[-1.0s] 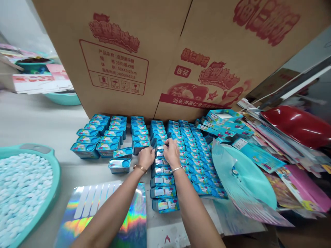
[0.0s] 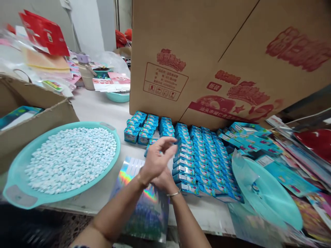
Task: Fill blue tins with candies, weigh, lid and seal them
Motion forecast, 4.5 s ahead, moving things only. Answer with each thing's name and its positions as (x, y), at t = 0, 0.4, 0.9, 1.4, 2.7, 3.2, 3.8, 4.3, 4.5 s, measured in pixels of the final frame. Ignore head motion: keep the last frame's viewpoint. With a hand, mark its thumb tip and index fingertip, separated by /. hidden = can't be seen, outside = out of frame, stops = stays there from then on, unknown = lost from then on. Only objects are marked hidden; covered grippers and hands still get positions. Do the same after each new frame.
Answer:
holographic sticker sheet: (141, 200) (140, 203) (141, 205) (137, 203) (136, 208) (139, 206) (137, 205) stops
blue candy tin: (152, 151) (152, 151) (152, 151) hidden (164, 151) (165, 157) stops
blue candy tin: (154, 142) (154, 142) (154, 142) hidden (167, 143) (164, 149) stops
left hand: (173, 149)/(175, 143) (147, 167)/(147, 163) (149, 165)/(145, 167) (153, 154)/(158, 139) (167, 159)/(161, 143) (154, 152)/(152, 143) (145, 154)/(145, 149) (143, 154)/(143, 147) (143, 154)/(142, 147)

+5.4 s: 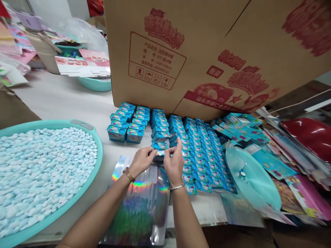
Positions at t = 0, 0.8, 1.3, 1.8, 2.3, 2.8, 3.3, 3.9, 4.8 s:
holographic sticker sheet: (137, 201) (137, 201) (137, 201) (137, 201) (137, 201) (137, 201) (130, 213) (129, 212) (130, 209)
left hand: (158, 151)/(153, 159) (153, 152)/(153, 155) (150, 146)/(153, 149) (151, 143)/(150, 151) (151, 144)/(149, 153) (150, 147)/(151, 150) (149, 169)/(150, 171) stops
right hand: (169, 150)/(179, 137) (171, 152)/(174, 138) (163, 144)/(160, 142) (164, 142)/(163, 144) (165, 143)/(163, 145) (169, 146)/(168, 139) (156, 177)/(153, 172) (157, 180)/(152, 175) (156, 179)/(155, 179)

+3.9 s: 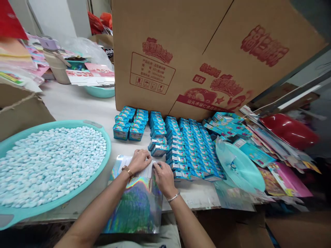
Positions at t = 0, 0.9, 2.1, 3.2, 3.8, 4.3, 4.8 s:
holographic sticker sheet: (134, 195) (135, 195) (134, 195) (141, 187) stops
silver seal sticker: hidden hidden (154, 170) (156, 135) (157, 131) (159, 131) (157, 127)
left hand: (150, 158)/(150, 160) (150, 158)/(150, 161) (151, 158)/(150, 161) (153, 133)/(152, 141) (154, 129)/(153, 135) (155, 133)/(154, 138) (152, 123)/(157, 134)
right hand: (157, 169)/(152, 165) (156, 168)/(155, 168) (159, 172)/(157, 174) (160, 131)/(162, 135) (161, 129)/(162, 132) (163, 128)/(165, 130) (159, 118)/(161, 122)

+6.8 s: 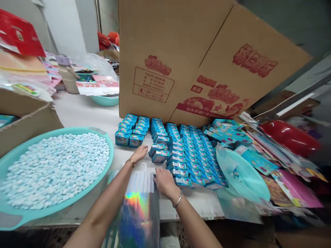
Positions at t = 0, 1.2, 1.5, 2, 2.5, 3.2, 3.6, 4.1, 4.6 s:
holographic sticker sheet: (133, 209) (128, 196) (127, 197) (127, 197) (136, 189) stops
silver seal sticker: hidden hidden hidden (156, 166) (158, 139) (157, 129) stops
right hand: (155, 178)/(155, 172) (158, 169)/(155, 165) (159, 170)/(155, 166) (159, 170)/(157, 170) (164, 137)/(165, 139) (162, 126)/(161, 129) (163, 127)/(161, 129) (163, 128)/(161, 130) (166, 130)/(163, 126)

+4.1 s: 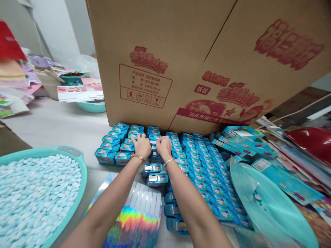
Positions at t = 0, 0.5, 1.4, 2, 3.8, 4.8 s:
holographic sticker sheet: (127, 218) (127, 218) (123, 238) outside outside outside
row of blue candy tins: (179, 187) (179, 187) (179, 187) (182, 186) (161, 172) (162, 176)
left hand: (147, 142)/(149, 143) (148, 145)/(149, 144) (108, 215)/(97, 195) (159, 199)/(155, 177) (176, 165)/(176, 154) outside
right hand: (160, 140)/(158, 143) (164, 143)/(160, 138) outside/(158, 231) (185, 244)/(192, 231) unknown

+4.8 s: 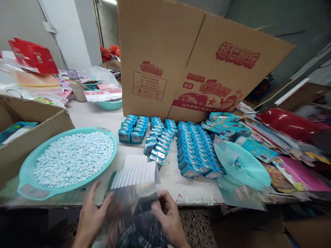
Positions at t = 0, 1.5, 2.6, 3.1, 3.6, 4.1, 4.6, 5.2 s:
holographic sticker sheet: (132, 203) (185, 212) (159, 205) (150, 192) (140, 152) stops
silver seal sticker: hidden hidden (160, 176) (163, 149) (155, 123) stops
left hand: (111, 192)/(100, 181) (164, 186)/(165, 179) (159, 177)/(160, 187) (132, 158)/(132, 163) (153, 122)/(154, 130) (151, 121)/(152, 122) stops
right hand: (154, 204)/(157, 202) (220, 216)/(219, 198) (164, 182)/(158, 177) (169, 143)/(169, 148) (155, 118)/(157, 122) (159, 119)/(158, 122) stops

